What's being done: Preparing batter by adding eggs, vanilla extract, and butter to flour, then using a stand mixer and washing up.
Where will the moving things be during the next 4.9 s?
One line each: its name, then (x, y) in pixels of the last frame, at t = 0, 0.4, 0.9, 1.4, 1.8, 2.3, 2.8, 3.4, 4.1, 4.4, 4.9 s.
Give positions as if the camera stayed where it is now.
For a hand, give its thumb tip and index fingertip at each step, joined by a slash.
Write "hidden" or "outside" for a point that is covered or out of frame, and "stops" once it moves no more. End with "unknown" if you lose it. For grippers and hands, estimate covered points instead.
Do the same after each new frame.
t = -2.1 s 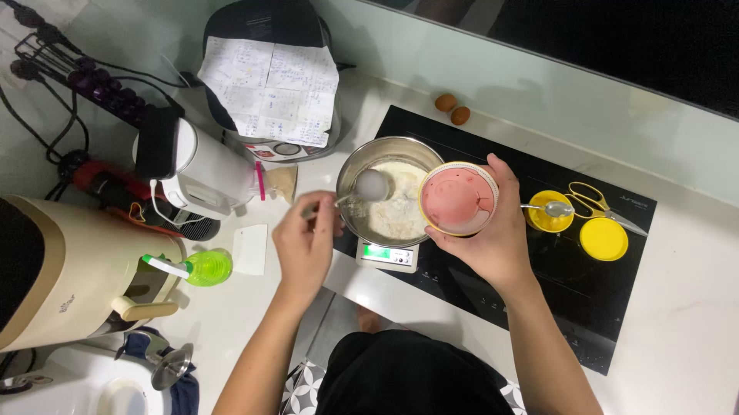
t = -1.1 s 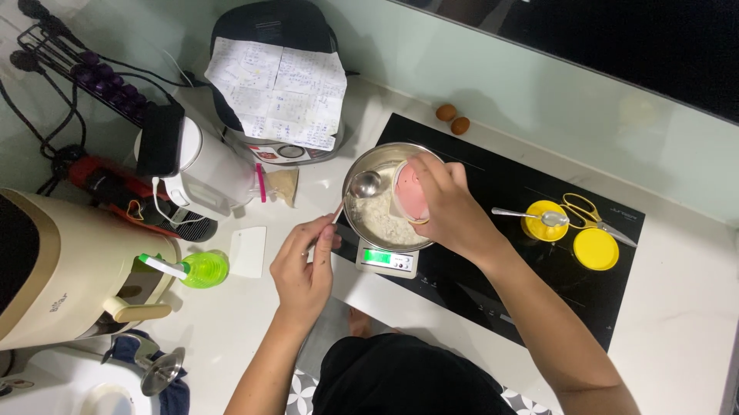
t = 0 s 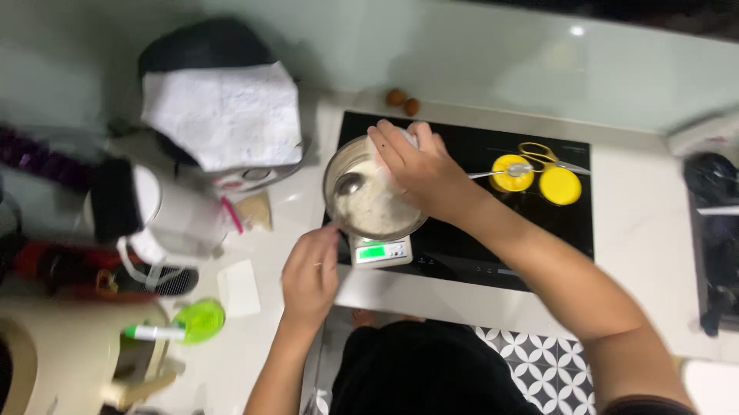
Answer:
small pink bowl: (395, 148) (523, 239) outside outside outside outside outside outside outside outside outside
small steel ladle: (344, 205) (420, 239) outside outside outside outside outside outside outside outside outside
left hand: (330, 242)/(333, 231) (357, 254)/(359, 248) (728, 399)/outside outside outside (737, 236)/(734, 239) (735, 238)/(734, 239) (735, 238)/(733, 240) outside outside outside
right hand: (398, 179)/(373, 131) (493, 269)/(563, 200) outside outside outside outside outside outside outside outside outside

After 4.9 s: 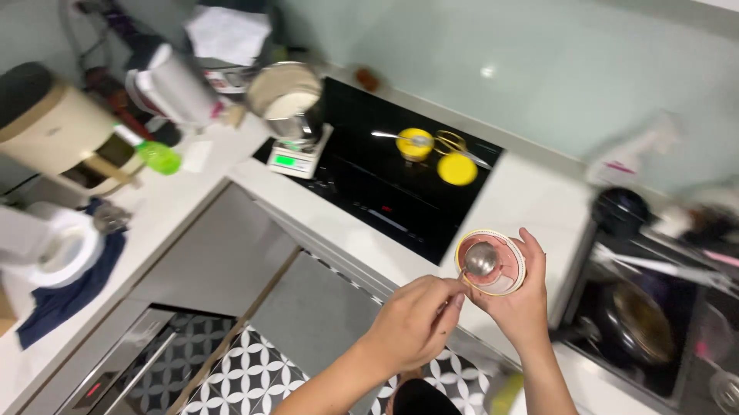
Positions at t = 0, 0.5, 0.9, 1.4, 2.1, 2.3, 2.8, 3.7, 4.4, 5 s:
small pink bowl: (491, 263) (344, 165) (294, 125) (302, 112) (280, 88) (279, 90) (287, 91) (284, 91) (279, 95) (303, 108)
small steel ladle: (464, 274) (308, 165) (237, 99) (239, 96) (241, 78) (244, 84) (219, 71) (235, 67) (247, 90) (264, 92)
left hand: (461, 302)/(464, 291) (286, 168)/(294, 172) (206, 93)/(217, 99) (227, 116)/(232, 104) (224, 85)/(233, 82) (225, 78)/(235, 83) (195, 62)/(205, 66) (205, 85)/(213, 79) (222, 78)/(232, 83) (240, 94)/(248, 93)
right hand: (462, 286)/(524, 232) (329, 196)/(367, 134) (282, 155)/(320, 100) (289, 140)/(331, 93) (269, 118)/(304, 66) (269, 120)/(304, 67) (277, 120)/(311, 69) (274, 122)/(307, 68) (266, 125)/(304, 74) (287, 138)/(331, 93)

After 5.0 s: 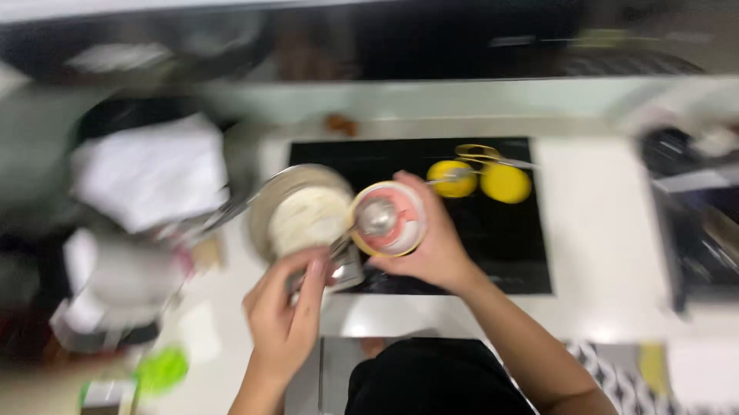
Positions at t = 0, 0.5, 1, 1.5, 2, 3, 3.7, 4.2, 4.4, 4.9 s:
small pink bowl: (388, 219) (627, 271) outside outside outside outside outside hidden hidden hidden
small steel ladle: (349, 239) (623, 271) outside outside outside outside hidden hidden hidden hidden
left hand: (316, 263)/(323, 253) (576, 309)/(599, 298) outside outside outside outside outside (582, 414)/(566, 410) outside outside
right hand: (375, 263)/(403, 176) (582, 292)/(646, 241) outside outside outside outside outside outside (675, 256)/(661, 226) (478, 370)/(458, 356)

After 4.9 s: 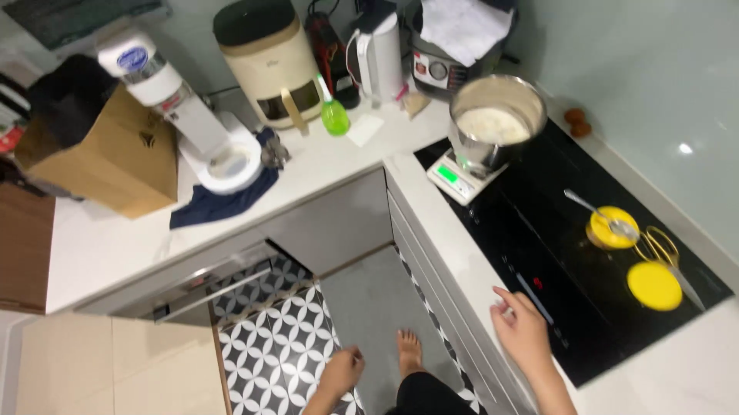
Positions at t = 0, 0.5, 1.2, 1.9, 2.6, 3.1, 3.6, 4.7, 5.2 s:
brown egg: (574, 116) (574, 116) (574, 116) (574, 116) (574, 116) (574, 116) (574, 116) (478, 90) (405, 129)
brown egg: (581, 129) (581, 129) (581, 129) (581, 129) (581, 129) (581, 129) (581, 129) hidden (421, 153)
dark blue cloth: (225, 202) (222, 189) (228, 146) (220, 114) (372, 121) (398, 107) (403, 105) (399, 72) (399, 72)
left hand: (360, 358)/(359, 356) (248, 210)/(233, 208) (240, 165)/(232, 172) (234, 139)/(224, 130) (374, 134)/(382, 101) (387, 129)/(396, 103) (394, 120)/(399, 105) (407, 70)/(417, 43) (404, 128)/(411, 111)
right hand: (493, 308)/(493, 288) (430, 184)/(440, 161) (290, 163)/(291, 162) (270, 131)/(268, 149) (391, 136)/(378, 138) (447, 169)/(451, 165) (461, 171)/(464, 177) (469, 73)/(472, 75) (411, 114)/(406, 128)

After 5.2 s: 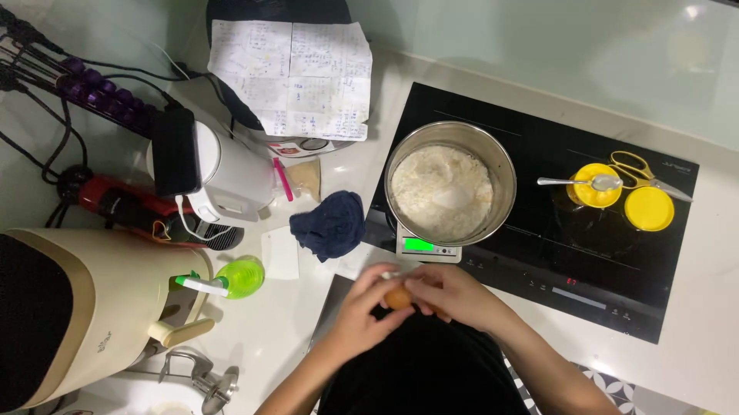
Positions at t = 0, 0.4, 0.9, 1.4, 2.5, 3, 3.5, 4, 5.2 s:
brown egg: (398, 297) (374, 267) (384, 257) (485, 188) (492, 172) (494, 162) (506, 161) (519, 161) (520, 195)
brown egg: (442, 314) (499, 280) (527, 259) (539, 213) (530, 201) (527, 191) (482, 195) (365, 262) (468, 176)
left hand: (409, 313)/(401, 284) (385, 271)/(376, 256) (399, 260)/(376, 241) (472, 205)/(481, 171) (464, 183)/(487, 152) (476, 172)/(477, 144) (487, 216)/(482, 176) (372, 273)/(364, 245) (459, 194)/(465, 155)
right hand: (407, 290)/(403, 301) (466, 277)/(457, 276) (487, 251)/(485, 240) (481, 212)/(491, 167) (496, 190)/(500, 150) (483, 188)/(500, 142) (488, 166)/(490, 155) (505, 171)/(506, 148) (468, 199)/(477, 160)

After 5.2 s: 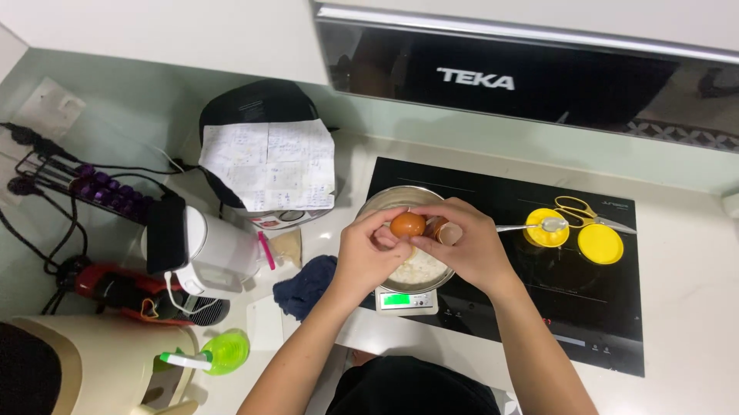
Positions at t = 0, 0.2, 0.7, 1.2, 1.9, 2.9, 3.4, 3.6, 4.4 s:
brown egg: (408, 225) (408, 225) (413, 221) (413, 216) (401, 208) (554, 255) outside outside hidden
left hand: (407, 242)/(406, 210) (411, 238)/(408, 211) (411, 237)/(412, 209) (395, 233)/(411, 207) (408, 227)/(401, 196) (536, 259)/(531, 229) outside outside (376, 306)/(373, 299)
right hand: (413, 244)/(413, 212) (419, 244)/(417, 212) (418, 237)/(419, 208) (424, 233)/(422, 205) (430, 237)/(436, 199) outside outside outside (535, 393)/(532, 388)

